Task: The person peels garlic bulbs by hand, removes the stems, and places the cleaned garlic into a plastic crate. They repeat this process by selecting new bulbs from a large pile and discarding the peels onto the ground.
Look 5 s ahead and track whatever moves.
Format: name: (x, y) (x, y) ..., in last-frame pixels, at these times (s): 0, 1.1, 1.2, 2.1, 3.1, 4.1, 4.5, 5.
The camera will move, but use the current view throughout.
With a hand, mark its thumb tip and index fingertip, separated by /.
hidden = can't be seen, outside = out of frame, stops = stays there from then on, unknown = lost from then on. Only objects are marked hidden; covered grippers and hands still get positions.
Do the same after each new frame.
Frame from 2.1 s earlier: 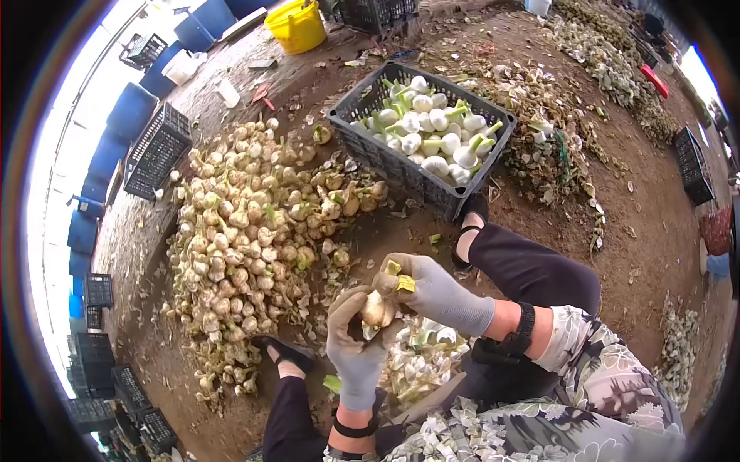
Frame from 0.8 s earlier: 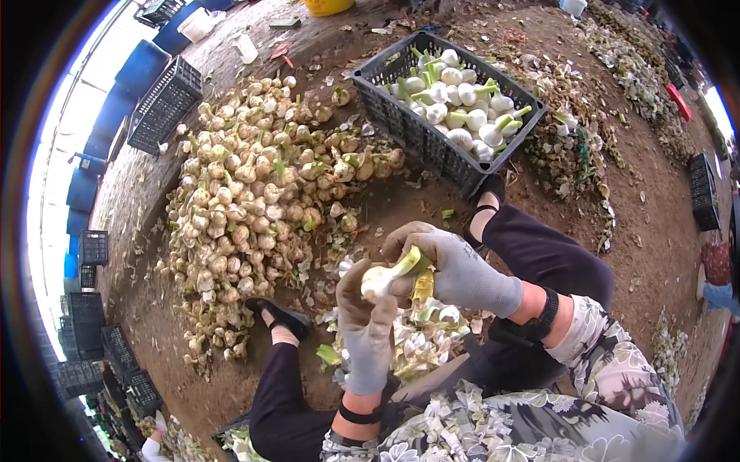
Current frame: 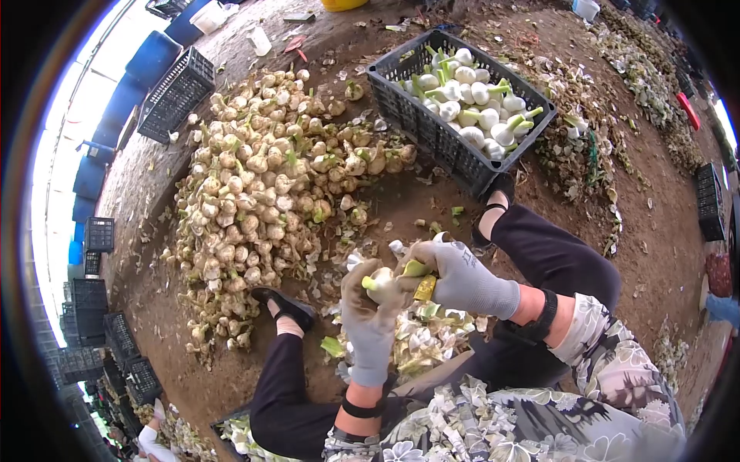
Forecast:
small yellow-handled knife: (425, 288) hidden hidden (417, 329) (426, 267) (441, 260) (436, 261) (447, 255)
small garlic bulb: (382, 283) (361, 336) (360, 343) hidden hidden hidden hidden hidden
long-stemmed garlic bulb: hidden hidden hidden hidden (361, 193) (399, 262) (391, 254) (398, 255)
left hand: (355, 284)/(365, 263) (348, 322)/(364, 307) (361, 332)/(369, 319) (237, 259)/(246, 247) (350, 204)/(364, 195) (394, 289)/(356, 232) (399, 275)/(370, 242) (363, 256)/(389, 239)
right hand: (403, 283)/(415, 273) (395, 331)/(377, 335) (393, 338)/(376, 344) (405, 328)/(405, 316) (412, 258)/(404, 245) (413, 260)/(410, 257) (411, 266)/(411, 250) (419, 265)/(416, 255)

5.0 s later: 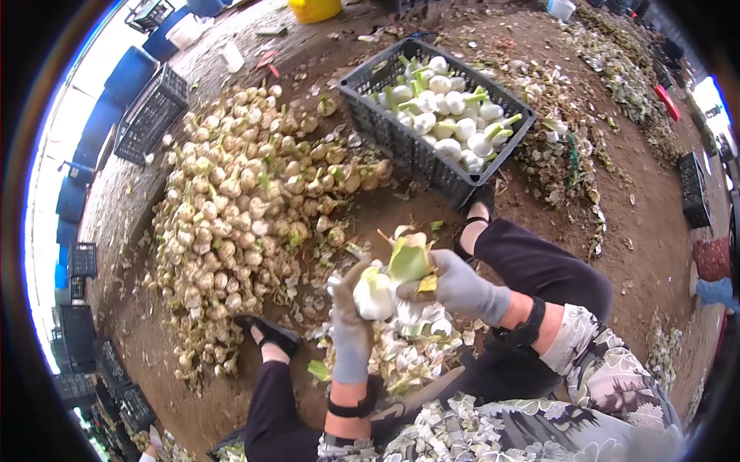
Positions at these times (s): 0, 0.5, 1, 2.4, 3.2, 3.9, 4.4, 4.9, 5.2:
small yellow-handled knife: (428, 283) (440, 275) hidden hidden (434, 265) (418, 291) (425, 286) (433, 284) (442, 304)
long-stemmed garlic bulb: (375, 295) (336, 313) (313, 258) (380, 89) stops
garlic bulb: (383, 170) (383, 170) (383, 170) (375, 203) (391, 297) (366, 288) (364, 303) (371, 310) (313, 301)
left hand: (340, 288)/(366, 267) (308, 292)/(334, 276) (287, 254)/(309, 239) (381, 213)/(369, 182) (402, 312)/(372, 290) (377, 305)/(353, 272) (380, 306)/(359, 278) (353, 292)/(369, 279) (296, 290)/(309, 265)
right hand: (399, 296)/(395, 285) (408, 309)/(402, 296) (443, 349)/(438, 344) (418, 323)/(413, 303) (404, 262)/(418, 282) (391, 291)/(399, 278) (397, 293)/(400, 287) (406, 297)/(405, 293) (416, 328)/(416, 320)

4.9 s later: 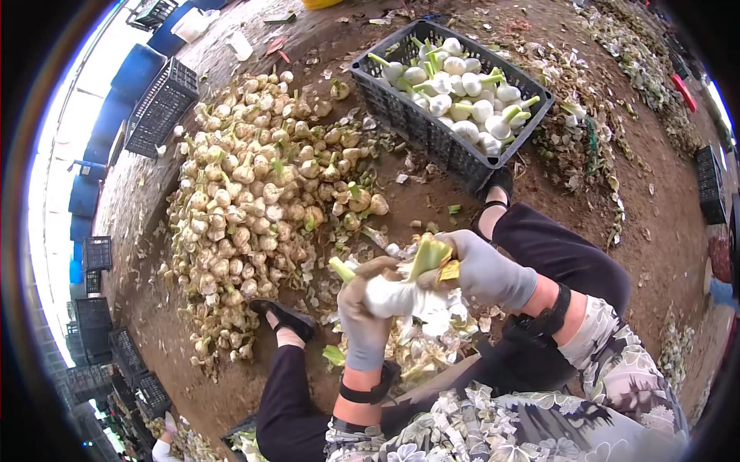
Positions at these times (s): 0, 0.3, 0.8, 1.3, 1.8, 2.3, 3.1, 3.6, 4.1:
small yellow-handled knife: (449, 270) (458, 292) (447, 291) (438, 291) (430, 290) (436, 251) (432, 275) (439, 283) (439, 284)
garlic bulb: (385, 296) (327, 287) (357, 101) (413, 50) stops
garlic bulb: (378, 204) (378, 204) (378, 204) (379, 190) (366, 204) (398, 279) (388, 276) (383, 290) (386, 284)
left hand: (367, 277)/(383, 264) (309, 276)/(322, 250) (328, 114)/(362, 97) (389, 205)/(382, 188) (372, 209)/(364, 188) (411, 293)/(392, 266) (388, 286)/(374, 256) (361, 278)/(395, 260) (369, 277)/(380, 262)
right hand: (420, 284)/(420, 280) (430, 316)/(431, 308) (448, 320)/(445, 312) (444, 316)/(443, 314) (409, 295)/(409, 271) (406, 251)/(410, 263) (407, 275)/(412, 259) (415, 291)/(414, 281) (418, 301)/(417, 287)

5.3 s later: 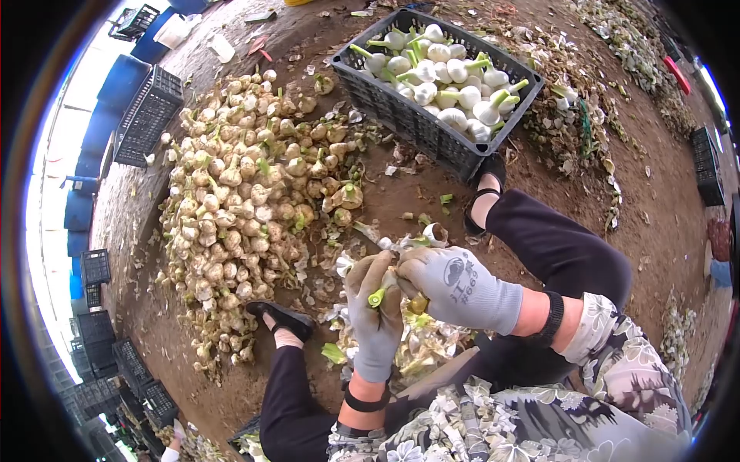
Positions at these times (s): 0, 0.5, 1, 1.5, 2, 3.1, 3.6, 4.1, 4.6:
small yellow-handled knife: (417, 303) (418, 298) (417, 297) (427, 338) (417, 296) hidden (419, 301) (427, 286) (438, 263)
garlic bulb: (387, 283) (370, 283) (383, 278) (342, 289) (367, 272) (406, 33) stops
large garlic bulb: (350, 196) (350, 196) (350, 196) (350, 196) (350, 196) (349, 185) (346, 196) (379, 272) (398, 294)
left hand: (394, 287)/(382, 255) (340, 289)/(350, 250) (397, 294)/(386, 254) (307, 276)/(327, 243) (335, 264)/(358, 233) (359, 193)/(361, 183) (348, 192)/(341, 178) (389, 296)/(363, 272) (394, 312)/(412, 311)
right hand: (420, 291)/(410, 279) (399, 288)/(401, 270) (413, 287)/(409, 276) (424, 329)/(416, 319) (393, 303)/(396, 295) (428, 305)/(426, 300) (419, 296)/(402, 286) (412, 225)/(391, 262) (402, 268)/(412, 276)

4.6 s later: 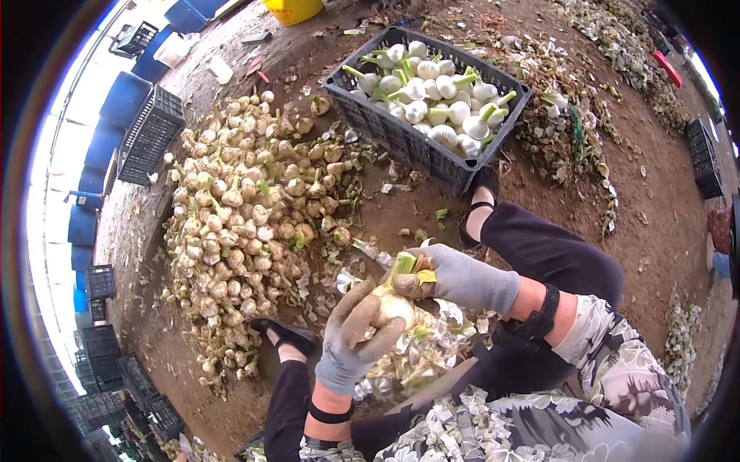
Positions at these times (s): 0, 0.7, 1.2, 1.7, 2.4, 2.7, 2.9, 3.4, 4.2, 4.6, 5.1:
small yellow-handled knife: (425, 277) (419, 283) (418, 297) (439, 302) (418, 294) (428, 341) hidden hidden hidden hidden (426, 254)
large garlic bulb: (391, 307) (359, 294) (371, 298) (302, 300) (370, 280) (341, 272) (336, 207) (408, 67) stops
garlic bulb: hidden hidden hidden hidden hidden hidden hidden hidden (332, 200) (337, 239) (381, 278)
left hand: (388, 324)/(403, 324) (379, 296)/(353, 276) (371, 290)/(370, 277) (282, 295)/(296, 265) (333, 282)/(357, 257) (311, 274)/(335, 256) (302, 201)/(325, 189) (309, 177)/(310, 172) (336, 216)/(334, 205) (317, 238)/(336, 230) (410, 291)/(354, 243)
right hand: (391, 283)/(402, 291) (389, 289)/(389, 273) (394, 305)/(398, 296) (413, 333)/(407, 320) (395, 299)/(398, 296) (422, 340)/(420, 330) (430, 327)/(417, 316) (433, 323)/(429, 316) (433, 339)/(418, 310) (427, 310)/(415, 304) (396, 253)/(387, 256)

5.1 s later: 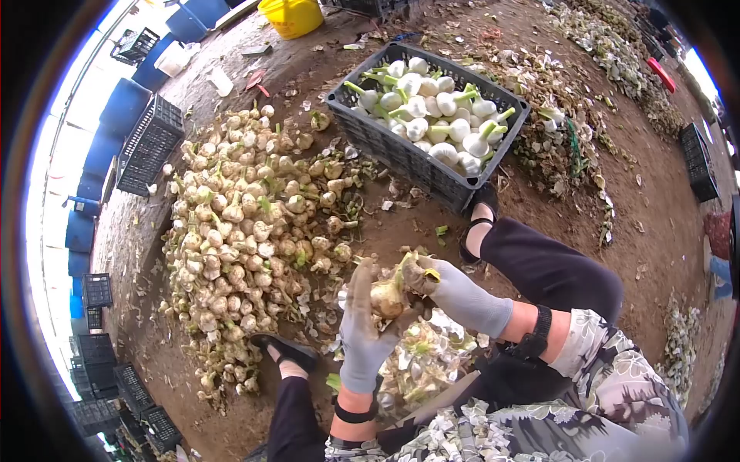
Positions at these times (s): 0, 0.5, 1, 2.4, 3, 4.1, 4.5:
small yellow-handled knife: (431, 274) (432, 292) (422, 306) hidden hidden hidden hidden
garlic bulb: (387, 298) (388, 304) (373, 301) (262, 339) (265, 351) hidden hidden
left hand: (415, 310)/(361, 264) (421, 324)/(372, 276) (368, 307)/(364, 279) (244, 345)/(254, 324) (246, 352)/(255, 341) (332, 231)/(332, 216) (347, 229)/(341, 218)
right hand: (403, 274)/(392, 276) (402, 289)/(406, 296) (401, 311)/(407, 287) (450, 342)/(434, 334) (436, 342)/(429, 336) (434, 333)/(430, 328) (417, 329)/(414, 313)

